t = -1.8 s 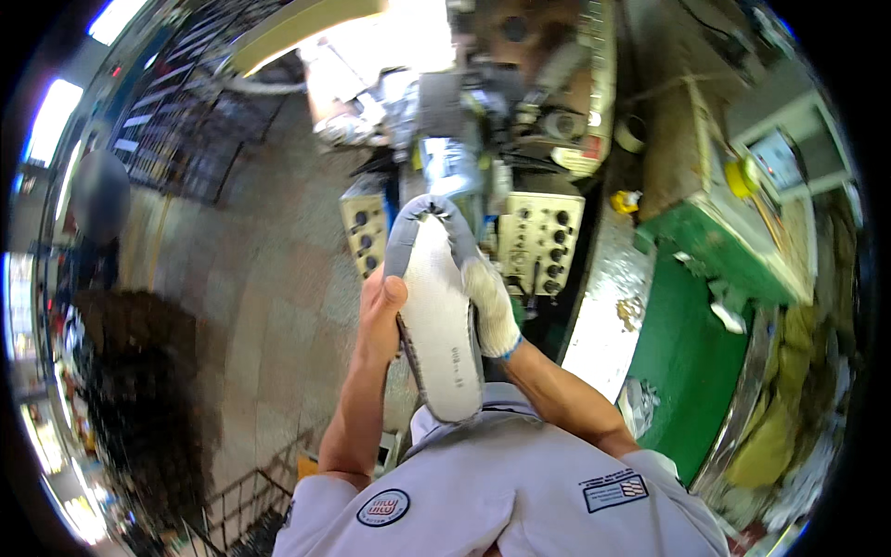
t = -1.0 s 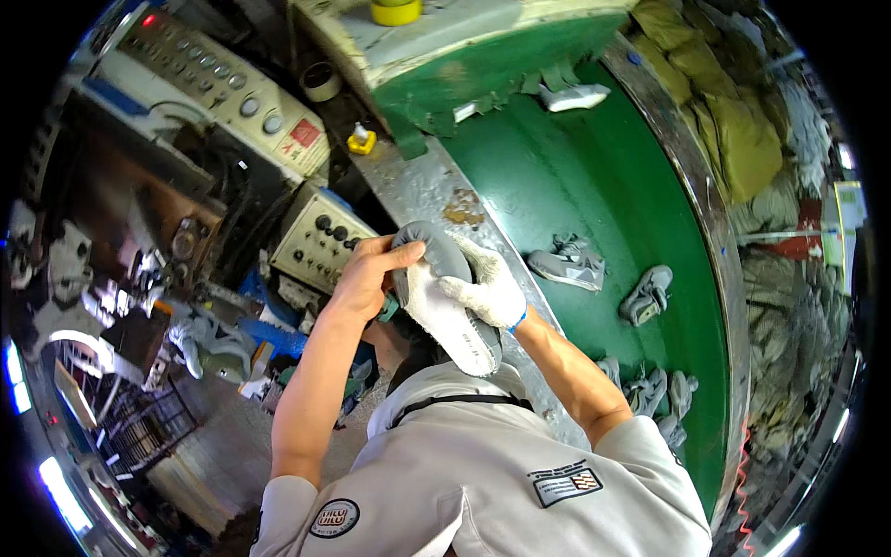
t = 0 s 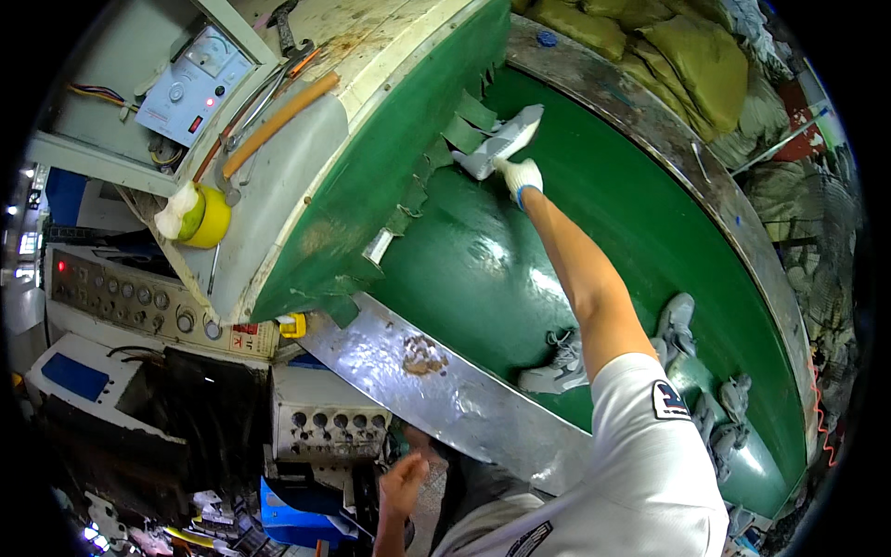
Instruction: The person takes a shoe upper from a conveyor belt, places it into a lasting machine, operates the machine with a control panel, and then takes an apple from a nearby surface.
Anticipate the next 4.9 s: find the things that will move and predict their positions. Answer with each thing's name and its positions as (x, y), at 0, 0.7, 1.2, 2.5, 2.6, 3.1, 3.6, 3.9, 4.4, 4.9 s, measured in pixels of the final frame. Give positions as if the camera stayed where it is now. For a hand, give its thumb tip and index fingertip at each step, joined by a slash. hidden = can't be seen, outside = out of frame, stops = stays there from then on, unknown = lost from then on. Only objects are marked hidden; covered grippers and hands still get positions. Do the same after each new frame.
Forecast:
grey sneaker upper on a last: (256, 543) (256, 543) (256, 543) (256, 543) (256, 543) (256, 543) outside outside outside (574, 401)
grey sneaker upper on a last: (501, 142) (405, 418) outside (244, 552) (243, 551) outside stops
left hand: (424, 468)/(420, 459) (328, 468)/(323, 450) (263, 532)/(264, 528) (260, 538)/(261, 527) (260, 538)/(265, 526) (379, 515)/(346, 511) (358, 529)/(352, 532) outside outside outside
right hand: (492, 163)/(518, 168) (440, 392)/(421, 392) (282, 528)/(275, 504) (248, 522)/(260, 522) (246, 523)/(259, 524) outside outside outside (317, 522)/(310, 499) (431, 277)/(452, 265)

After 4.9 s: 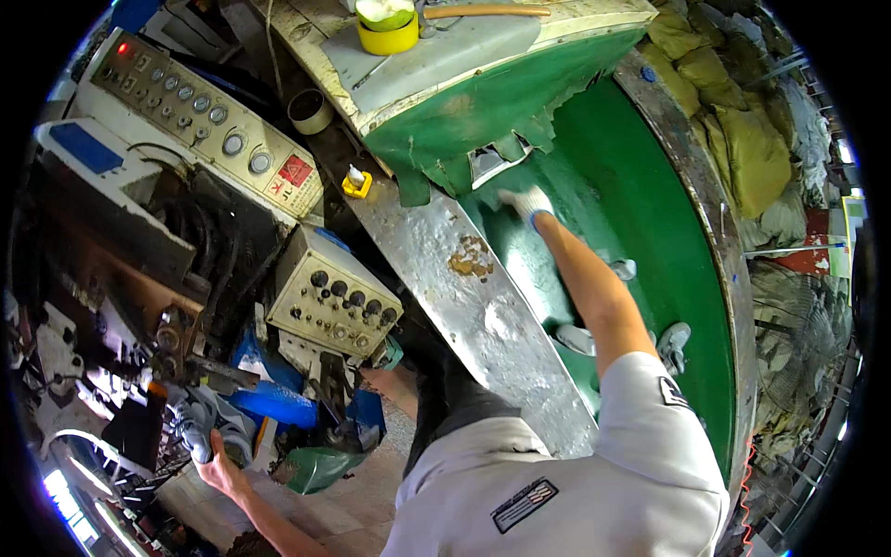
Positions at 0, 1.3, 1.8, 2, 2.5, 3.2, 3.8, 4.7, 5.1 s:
grey sneaker upper on a last: (209, 422) (209, 422) (209, 422) (209, 422) (209, 422) (209, 422) (284, 485) (543, 295) (611, 306)
grey sneaker upper on a last: (497, 160) (263, 375) (220, 380) (217, 382) (213, 392) (204, 418) stops
left hand: (211, 435)/(203, 430) (203, 398)/(204, 389) (204, 404)/(209, 386) (207, 402)/(217, 383) (214, 398)/(225, 386) (351, 411)/(320, 401) (294, 488)/(285, 474) (211, 445)/(186, 448) (210, 430)/(193, 430)
right hand: (500, 196)/(517, 197) (234, 387)/(233, 361) (208, 380)/(204, 371) (210, 383)/(206, 368) (212, 373)/(223, 378) (313, 358)/(323, 336) (293, 411)/(299, 377) (511, 271)/(523, 262) (466, 160)/(479, 171)

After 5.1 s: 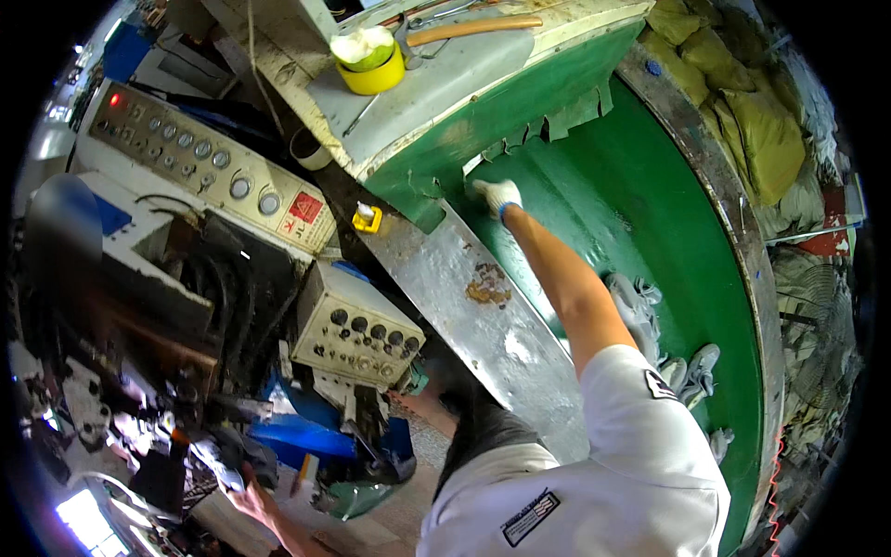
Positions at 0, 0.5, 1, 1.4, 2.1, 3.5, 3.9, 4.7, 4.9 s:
grey sneaker upper on a last: (223, 460) (223, 460) (223, 460) (223, 460) (223, 460) (223, 460) (223, 460) (286, 513) (315, 511)
grey sneaker upper on a last: (472, 164) (478, 181) (316, 441) (248, 469) (227, 465) (224, 467) (229, 478) stops
left hand: (246, 473)/(229, 473) (308, 526)/(298, 524) (279, 427)/(281, 409) (235, 450)/(235, 439) (237, 452)/(250, 432) (248, 442)/(263, 426) (382, 444)/(349, 441) (315, 543)/(272, 544) (287, 543)/(264, 518)
right hand: (470, 186)/(485, 195) (460, 185)/(455, 183) (340, 412)/(331, 404) (256, 445)/(249, 419) (238, 430)/(240, 423) (253, 417)/(257, 409) (360, 401)/(366, 379) (279, 548)/(266, 506) (288, 520)/(272, 480)

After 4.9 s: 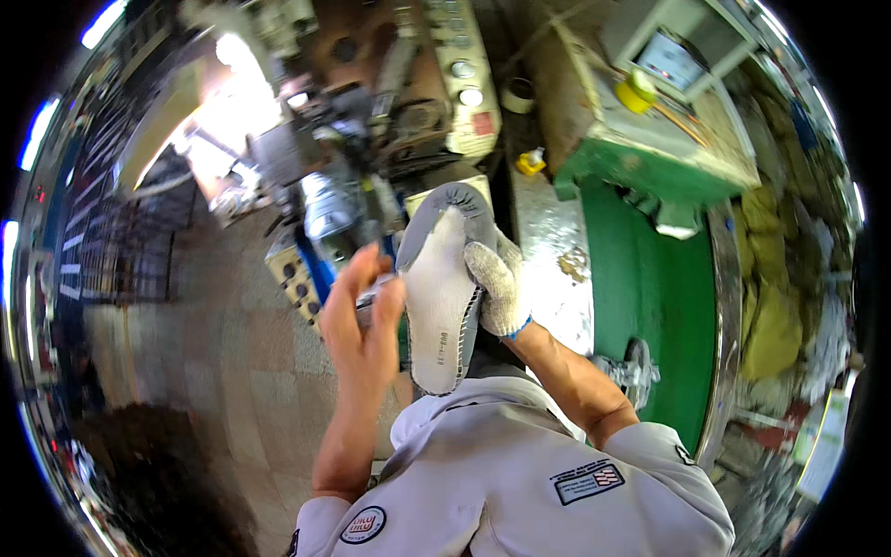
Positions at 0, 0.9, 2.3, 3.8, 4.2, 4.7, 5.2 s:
grey sneaker upper on a last: (444, 285) (613, 368) (613, 368) hidden hidden hidden hidden
grey sneaker upper on a last: (334, 212) (334, 212) (334, 212) (334, 212) (334, 212) (334, 212) (326, 313)
grey sneaker upper on a last: (678, 226) (678, 226) (484, 256) (344, 201) (342, 203) (337, 214) (337, 214)
left hand: (409, 287)/(381, 252) (517, 313)/(508, 305) (448, 211)/(443, 211) (326, 212)/(349, 208) (331, 214)/(354, 216) (393, 326)/(384, 316) (381, 325)/(373, 332)
right hand: (467, 252)/(452, 219) (645, 258)/(656, 271) (509, 234)/(485, 229) (366, 200)/(365, 196) (369, 199)/(368, 190) (502, 238)/(496, 238) (494, 239)/(489, 232)

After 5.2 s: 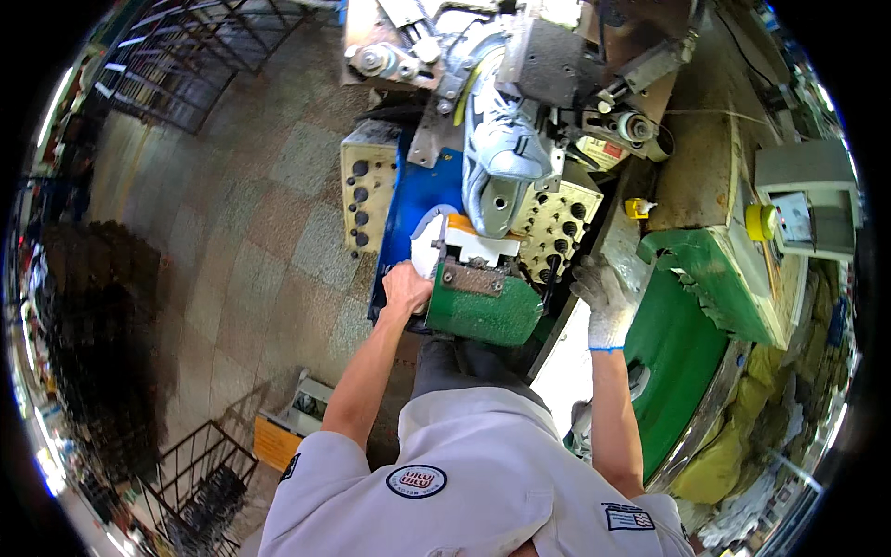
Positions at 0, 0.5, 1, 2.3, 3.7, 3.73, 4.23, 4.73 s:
grey sneaker upper on a last: (429, 251) (453, 234) (442, 249) (568, 307) hidden hidden (612, 407) (612, 407)
grey sneaker upper on a last: (498, 146) (498, 146) (498, 146) (498, 146) (433, 234) (433, 230) (614, 264) (617, 459)
left hand: (426, 272)/(412, 274) (453, 239)/(429, 228) (443, 246)/(415, 227) (625, 302)/(618, 282) (433, 268)/(409, 248) (429, 264)/(404, 244) (581, 311)/(596, 251) (505, 241)/(494, 216)
right hand: (607, 268)/(598, 255) (598, 276)/(598, 260) (607, 285)/(606, 273) (600, 372)/(646, 331) (628, 378)/(640, 369) (625, 366)/(639, 356) (664, 265)/(645, 243) (661, 430)/(648, 440)

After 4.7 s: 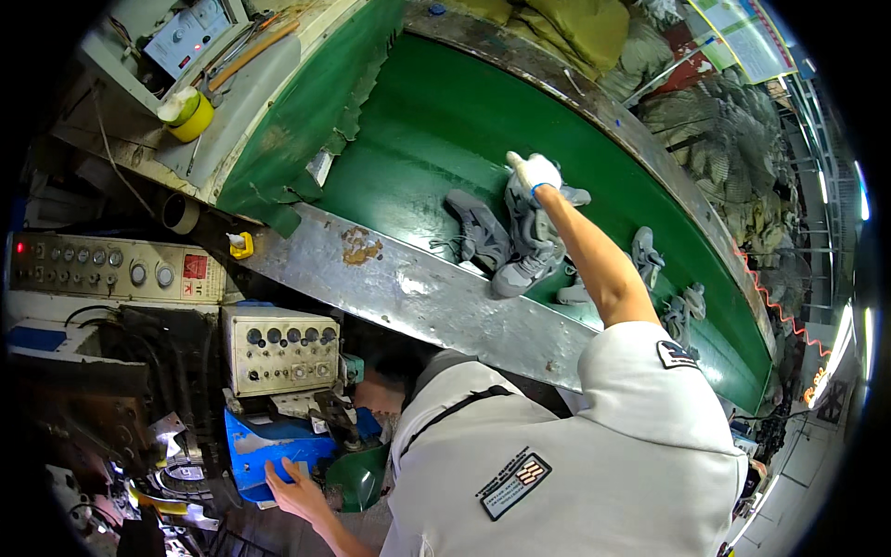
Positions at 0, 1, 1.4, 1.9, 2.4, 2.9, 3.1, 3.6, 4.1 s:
grey sneaker upper on a last: (532, 244) (497, 200) hidden hidden hidden hidden hidden hidden hidden
grey sneaker upper on a last: (320, 167) (334, 228) (269, 421) (231, 488) (219, 492) (221, 485) (220, 484) (229, 483) (223, 495)
left hand: (284, 462)/(270, 464) (303, 466)/(299, 469) (234, 429)/(235, 413) (221, 488)/(215, 484) (230, 495)/(228, 475) (232, 486)/(230, 472) (232, 483)/(229, 469) (234, 491)/(241, 475) (237, 491)/(227, 498)
right hand: (505, 158)/(522, 168) (348, 212)/(343, 217) (275, 376)/(268, 382) (218, 463)/(210, 451) (209, 467)/(210, 465) (215, 460)/(216, 456) (212, 456)/(221, 461) (214, 450)/(220, 443) (312, 302)/(314, 297)

